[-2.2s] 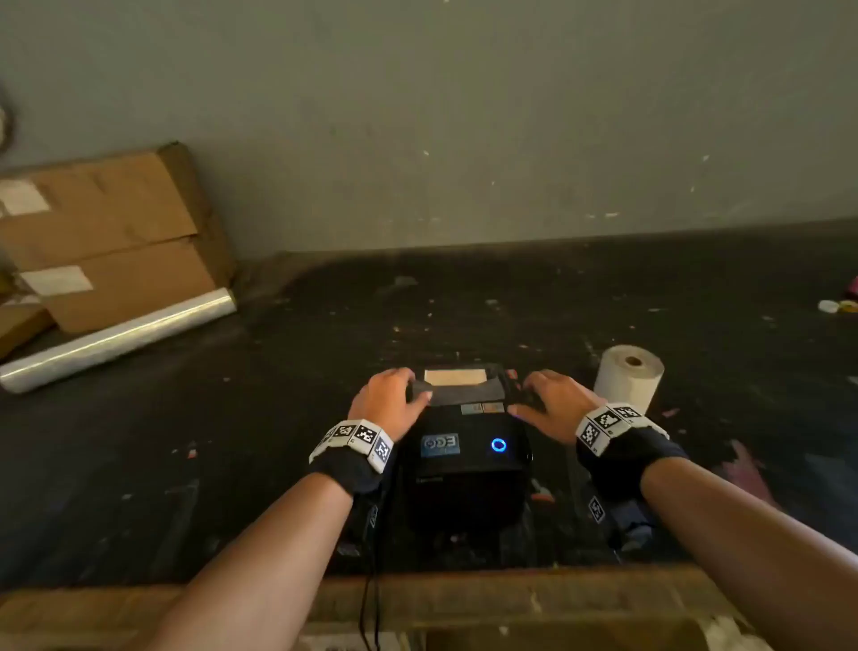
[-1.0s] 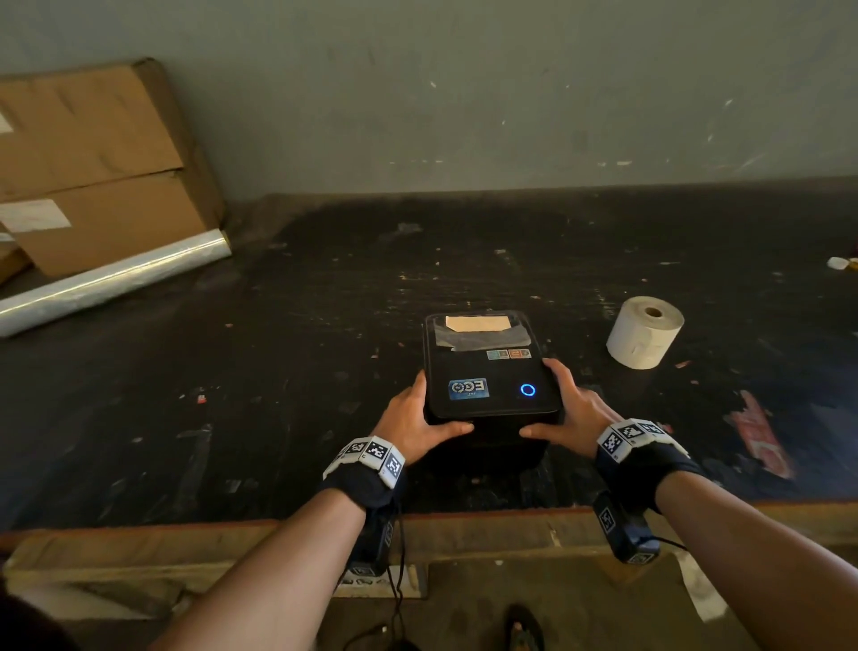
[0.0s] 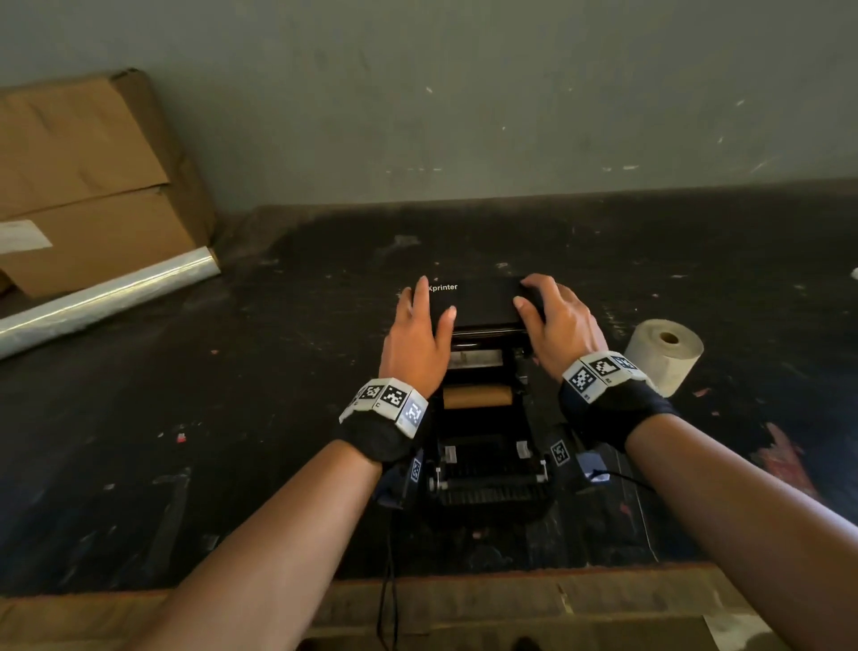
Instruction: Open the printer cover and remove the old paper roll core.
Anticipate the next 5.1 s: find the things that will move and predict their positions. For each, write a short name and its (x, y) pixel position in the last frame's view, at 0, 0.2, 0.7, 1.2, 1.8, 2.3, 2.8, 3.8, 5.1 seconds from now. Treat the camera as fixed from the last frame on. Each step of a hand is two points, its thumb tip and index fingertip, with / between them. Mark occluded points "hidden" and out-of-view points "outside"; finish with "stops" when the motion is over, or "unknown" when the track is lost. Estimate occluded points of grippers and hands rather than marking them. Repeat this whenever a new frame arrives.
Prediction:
black label printer cover: (479, 309) (477, 293) (473, 287) (472, 297) stops
brown cardboard roll core: (477, 396) (477, 396) (477, 396) (477, 396) (482, 396) (492, 373) (609, 389) (679, 348) (628, 397)
black roll holder spindle: hidden hidden hidden hidden (521, 391) (534, 367) (672, 392) (734, 331) (759, 369)
black roll holder end plate: hidden hidden hidden hidden (444, 397) (449, 372) (554, 396) hidden hidden
left hand: (452, 309)/(422, 275) (444, 283)/(426, 257) (437, 261)/(423, 245) (440, 302)/(402, 285) (448, 387)/(438, 377) (453, 352)/(452, 369) (559, 358)/(567, 374) (605, 405)/(582, 398) (629, 411)/(607, 393)
right hand: (519, 300)/(524, 283) (515, 272)/(515, 261) (512, 252)/(506, 244) (531, 274)/(551, 257) (523, 406)/(510, 378) (540, 376)/(525, 344) (666, 382)/(650, 380) (718, 324)/(705, 328) (773, 357)/(766, 363)

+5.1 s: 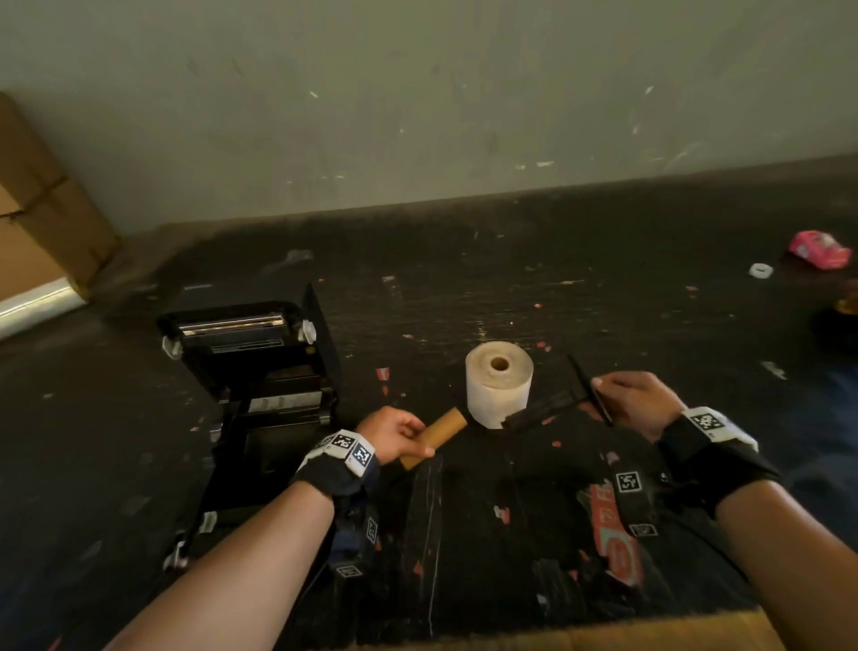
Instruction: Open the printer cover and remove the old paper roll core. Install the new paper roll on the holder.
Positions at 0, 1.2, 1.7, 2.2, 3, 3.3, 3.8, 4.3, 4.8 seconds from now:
brown cardboard roll core: (433, 438) (457, 463) stops
white paper roll: (499, 384) (494, 385) (498, 355) (494, 352) (463, 375) (447, 385) (458, 385) (461, 377) (454, 368)
black roll holder spindle: (556, 404) (529, 461) (529, 461) (529, 461) (529, 461) (529, 461) (529, 461) (535, 456) (568, 403)
small white paper tab: hidden hidden (500, 354) (501, 347) (477, 361) (525, 350) (568, 394) (572, 400) (572, 400)
left hand: (433, 454)/(428, 430) (461, 390)/(475, 357) (469, 341)/(456, 324) (477, 336)/(465, 312) (451, 357)/(440, 335) (436, 366)/(422, 349) (449, 367)/(436, 349) (451, 360)/(435, 339) (437, 351)/(425, 334)
right hand: (594, 384)/(586, 391) (471, 392)/(482, 338) (508, 319)/(512, 322) (518, 310)/(512, 317) (490, 350)/(486, 350) (534, 348)/(532, 333) (569, 399)/(572, 388) (547, 431)/(556, 434) (580, 384)/(584, 383)

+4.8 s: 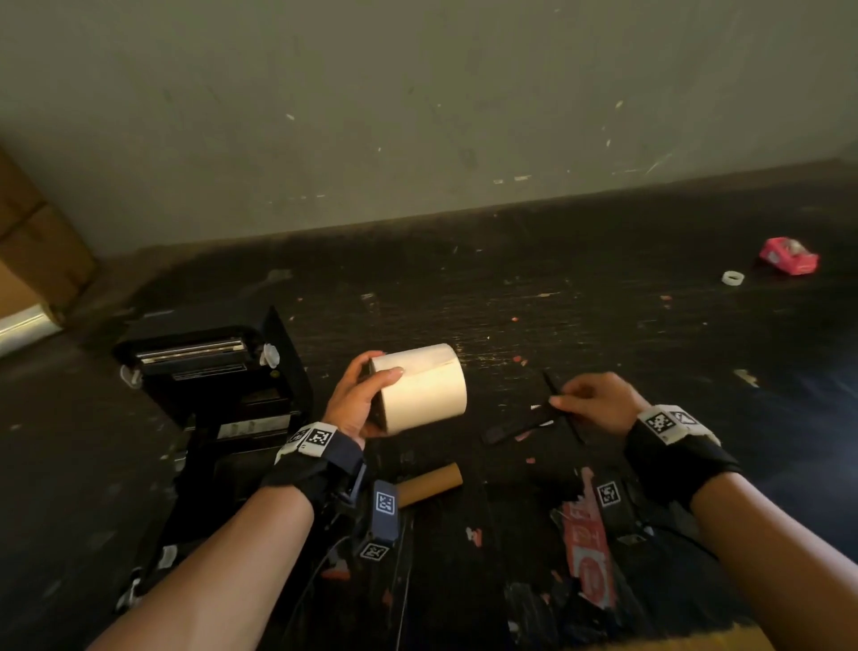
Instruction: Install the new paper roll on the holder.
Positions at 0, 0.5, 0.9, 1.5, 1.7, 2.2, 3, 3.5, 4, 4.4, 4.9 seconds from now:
white paper roll: (420, 388) (420, 372) (410, 373) (429, 371) (436, 371) (441, 373) (472, 404) (471, 399) (463, 372) (471, 373) (437, 384)
black roll holder spindle: (534, 420) (520, 353) (507, 360) (480, 363) (485, 361) hidden hidden hidden hidden hidden hidden
black roll holder end plate: hidden hidden hidden hidden hidden hidden hidden (379, 421) (393, 375) (411, 377) (383, 394)
left hand: (401, 371)/(390, 354) (394, 359)/(389, 337) (387, 361)/(381, 340) (399, 357)/(400, 333) (405, 357)/(406, 335) (419, 359)/(412, 332) (384, 491)/(375, 461) (378, 432)/(371, 419) (385, 359)/(391, 351) (398, 362)/(411, 357) (380, 372)/(393, 368)
right hand: (548, 400)/(554, 399) (547, 343)/(551, 332) (533, 354)/(537, 340) (481, 357)/(475, 336) (475, 335)/(476, 313) (451, 348)/(461, 322) (477, 378)/(491, 352) (480, 375)/(493, 350) (474, 345)/(480, 326) (480, 347)/(495, 327) (445, 366)/(465, 323)

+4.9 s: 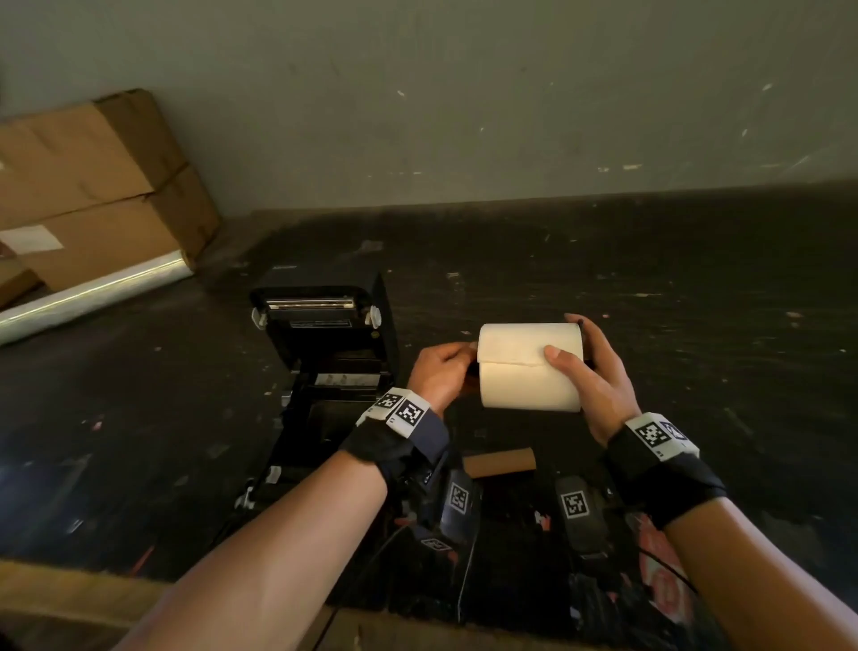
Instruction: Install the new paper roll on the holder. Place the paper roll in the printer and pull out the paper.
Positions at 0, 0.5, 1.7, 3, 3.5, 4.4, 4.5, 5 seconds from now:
white paper roll: (531, 366) (391, 386) (319, 391) (320, 417) stops
black roll holder end plate: (475, 368) (337, 386) (272, 382) (285, 405) hidden hidden hidden hidden
left hand: (475, 347)/(487, 345) (361, 372)/(369, 359) (287, 381)/(299, 362) (301, 415)/(295, 385) (293, 433)/(285, 433) (288, 451)/(289, 450) stops
right hand: (545, 349)/(568, 311) (394, 370)/(422, 322) (362, 394)/(368, 380) (336, 408)/(357, 418) (339, 432)/(351, 438) (339, 457)/(350, 463) stops

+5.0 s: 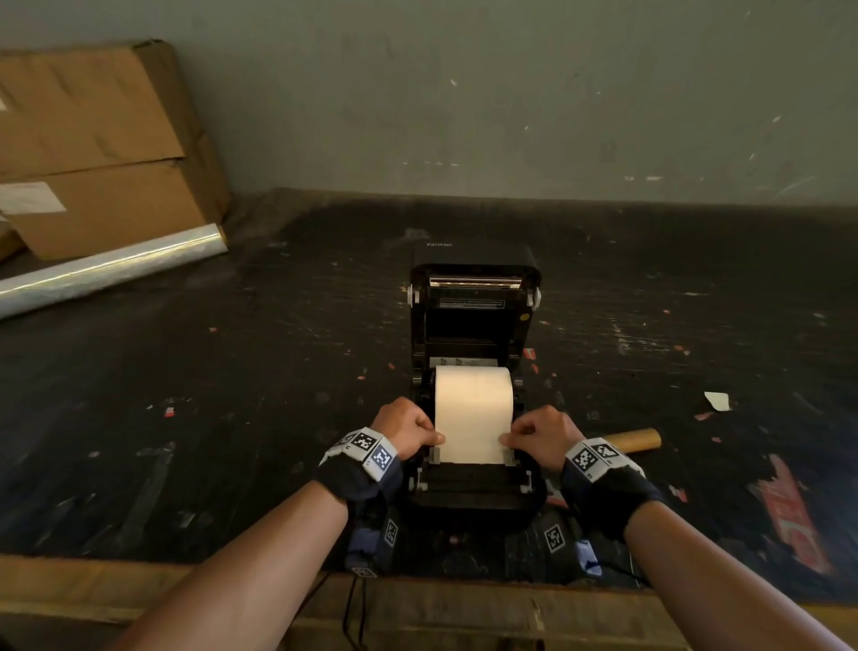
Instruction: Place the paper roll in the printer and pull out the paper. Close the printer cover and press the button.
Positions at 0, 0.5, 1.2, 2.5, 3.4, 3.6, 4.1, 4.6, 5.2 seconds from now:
left hand: (445, 436)/(435, 435) (444, 436)/(436, 436) (444, 439)/(435, 437) (453, 487)/(454, 467) (465, 541)/(461, 529) (461, 563)/(459, 551) (461, 589)/(455, 572) (426, 285)/(413, 281) (440, 243)/(421, 242)
right hand: (500, 434)/(507, 442) (501, 433)/(505, 443) (499, 435)/(504, 442) (503, 483)/(501, 475) (525, 550)/(524, 540) (527, 566)/(525, 557) (522, 570)/(522, 561) (554, 331)/(552, 333) (525, 254)/(525, 245)

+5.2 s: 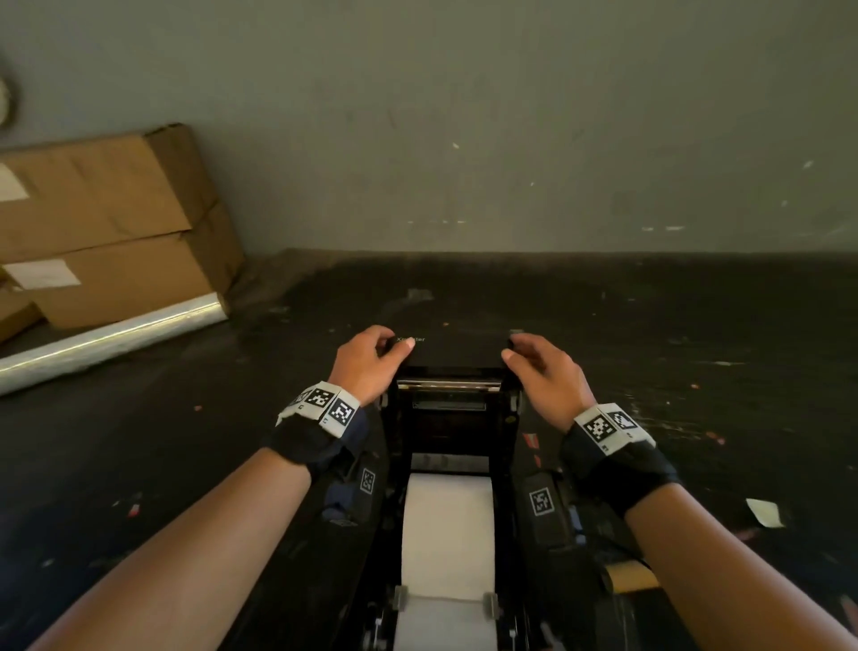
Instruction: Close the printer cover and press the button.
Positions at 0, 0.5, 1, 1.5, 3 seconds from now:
black label printer cover: (452, 380) (450, 407) (447, 537) (445, 552) (439, 570)
left hand: (411, 339)/(395, 333) (398, 386)/(388, 368) (388, 593)/(359, 498) (396, 607)/(365, 530) (392, 620)/(387, 554)
right hand: (506, 353)/(508, 337) (509, 398)/(516, 369) (507, 605)/(539, 517) (492, 625)/(537, 547) (495, 635)/(535, 558)

